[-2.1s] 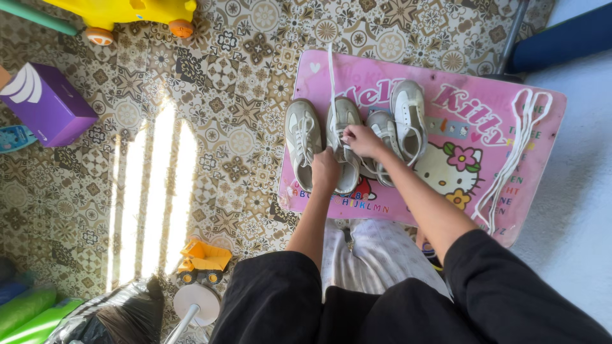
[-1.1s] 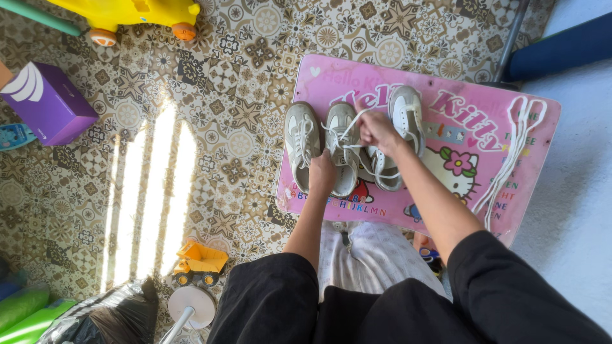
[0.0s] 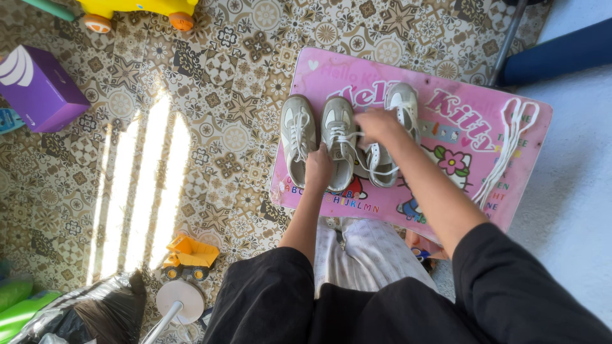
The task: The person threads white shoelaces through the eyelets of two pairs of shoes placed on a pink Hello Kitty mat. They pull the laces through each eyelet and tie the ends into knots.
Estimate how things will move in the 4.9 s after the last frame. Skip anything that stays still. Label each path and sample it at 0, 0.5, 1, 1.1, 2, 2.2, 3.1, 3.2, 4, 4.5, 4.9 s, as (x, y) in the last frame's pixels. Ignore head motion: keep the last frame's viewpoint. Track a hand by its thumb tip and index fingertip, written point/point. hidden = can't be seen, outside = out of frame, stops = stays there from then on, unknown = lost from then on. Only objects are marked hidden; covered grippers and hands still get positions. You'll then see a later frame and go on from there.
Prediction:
white shoelace: (352, 138) (340, 141) (339, 138) (339, 140) (340, 135) (341, 129) (354, 126) (356, 129) (343, 138) (355, 134) (343, 133)
left hand: (326, 154)/(324, 147) (327, 156)/(322, 143) (325, 157)/(321, 144) (325, 156)/(321, 144) (325, 152)/(322, 141) (322, 154)/(319, 141) (322, 157)/(317, 142) (325, 156)/(318, 141) (327, 153)/(319, 140) (330, 147)/(330, 145) (331, 139)/(331, 132)
right hand: (362, 145)/(360, 126) (337, 136)/(336, 135) (338, 132)/(336, 133) (338, 137)/(337, 135) (338, 122)/(342, 123) (347, 119)/(347, 116) (375, 116)/(366, 117) (375, 118)/(361, 115) (336, 123)/(332, 127) (373, 145)/(374, 138) (346, 135)/(349, 132)

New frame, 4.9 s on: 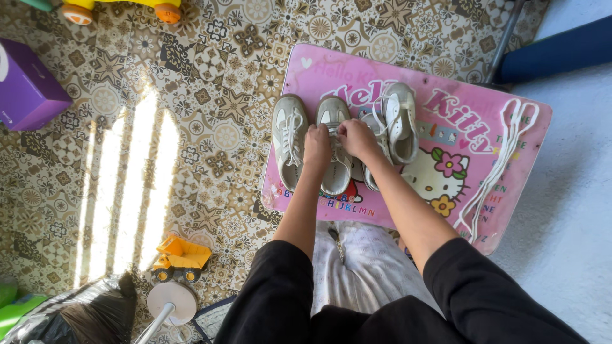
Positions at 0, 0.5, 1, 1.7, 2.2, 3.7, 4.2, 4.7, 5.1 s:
white shoelace: (337, 133) (334, 130) (337, 128) (338, 131) (343, 122) (362, 114) (334, 133) (330, 131) (338, 120)
left hand: (324, 139)/(324, 133) (330, 140)/(328, 133) (325, 140)/(326, 134) (327, 144)/(327, 140) (332, 147)/(328, 135) (329, 145)/(329, 135) (327, 135)/(324, 127) (328, 144)/(309, 125) (321, 148)/(318, 133)
right hand: (340, 135)/(343, 132) (338, 130)/(337, 119) (338, 123)/(343, 124) (339, 103)/(348, 106) (344, 83)/(363, 102) (375, 100)/(377, 93) (332, 141)/(330, 133) (328, 109)/(321, 118) (352, 100)/(342, 111)

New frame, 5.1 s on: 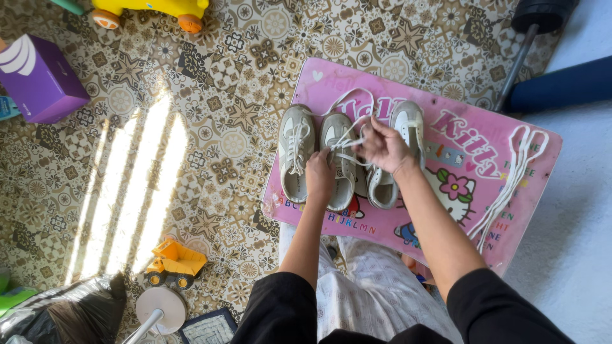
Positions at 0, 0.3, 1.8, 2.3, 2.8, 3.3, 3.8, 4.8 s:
white shoelace: (350, 138) (357, 134) (351, 145) (353, 146) (375, 102) (374, 110) (357, 119) (350, 104)
left hand: (331, 163)/(329, 148) (328, 166)/(331, 148) (338, 165)/(335, 155) (332, 164)/(335, 157) (345, 165)/(336, 150) (373, 137)/(334, 108) (351, 122)/(354, 128) (351, 127)/(334, 116)
right hand: (365, 120)/(355, 129) (393, 114)/(384, 122) (351, 139)/(349, 136) (349, 119)/(348, 125) (405, 55)/(406, 59) (403, 88)/(403, 90) (380, 127)/(384, 128) (356, 130)/(352, 143)

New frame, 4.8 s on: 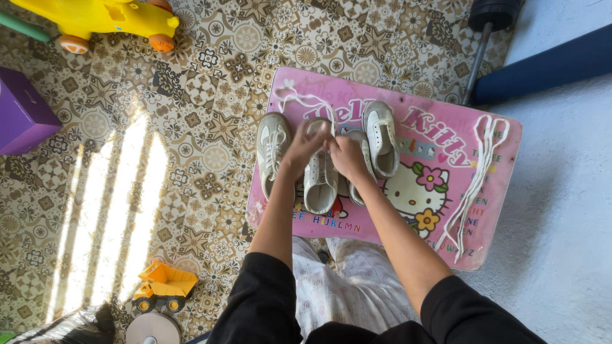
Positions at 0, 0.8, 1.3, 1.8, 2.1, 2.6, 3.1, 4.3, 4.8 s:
white shoelace: (320, 111) (308, 118) (310, 112) (303, 112) (304, 113) (308, 127) (436, 162) (455, 183) (466, 190)
left hand: (323, 133)/(307, 124) (317, 141)/(319, 145) (309, 146)/(316, 145) (301, 133)/(308, 134) (301, 135)/(313, 139) (327, 144)/(332, 157) (393, 233)/(384, 245) (434, 189)/(432, 168) (441, 193)/(441, 175)
right hand: (328, 135)/(326, 149) (317, 163)/(324, 136) (307, 166)/(319, 134) (319, 159)/(323, 154) (332, 140)/(330, 143) (347, 145)/(332, 160) (463, 81)/(455, 91) (464, 192)/(474, 181) (448, 224)/(462, 210)

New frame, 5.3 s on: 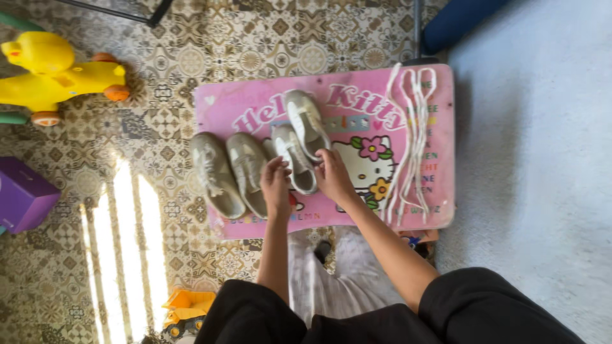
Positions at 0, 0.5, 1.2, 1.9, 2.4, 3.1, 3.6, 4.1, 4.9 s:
white shoelace: (210, 172) (210, 170) (209, 172) (206, 174) (186, 166) (210, 166) (198, 166) (202, 163) (196, 171)
left hand: (281, 170)/(283, 161) (222, 181)/(218, 180) (204, 179)/(211, 183) (208, 181)/(203, 168) (211, 193)/(197, 177) (219, 184)/(215, 183) (165, 159)/(167, 154) (215, 188)/(212, 184) (201, 185)/(190, 171)
right hand: (319, 169)/(318, 154) (226, 186)/(225, 175) (222, 189)/(222, 174) (212, 179)/(217, 177) (191, 137)/(195, 144) (232, 185)/(226, 166) (222, 176)/(225, 173) (222, 191)/(213, 170) (220, 185)/(215, 178)

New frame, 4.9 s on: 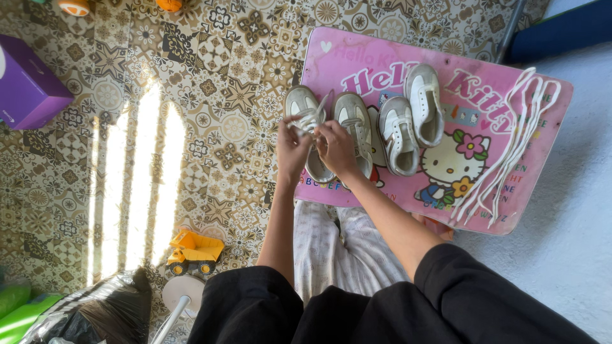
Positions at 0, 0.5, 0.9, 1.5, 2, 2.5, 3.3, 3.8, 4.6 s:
white shoelace: (309, 120) (311, 134) (309, 133) (311, 132) (323, 133) (330, 128) (314, 125) (318, 133) (312, 131)
left hand: (309, 137)/(299, 119) (288, 135)/(251, 121) (309, 147)/(305, 145) (305, 147)/(308, 144) (310, 142)/(308, 142) (308, 146)/(307, 143) (300, 122)/(296, 130) (308, 138)/(296, 142) (307, 149)/(304, 135)
right hand: (319, 142)/(317, 133) (351, 110)/(369, 97) (319, 142)/(319, 141) (319, 149)/(326, 145) (346, 122)/(352, 124) (380, 105)/(385, 104) (326, 146)/(330, 128) (326, 150)/(330, 145) (319, 135)/(321, 135)

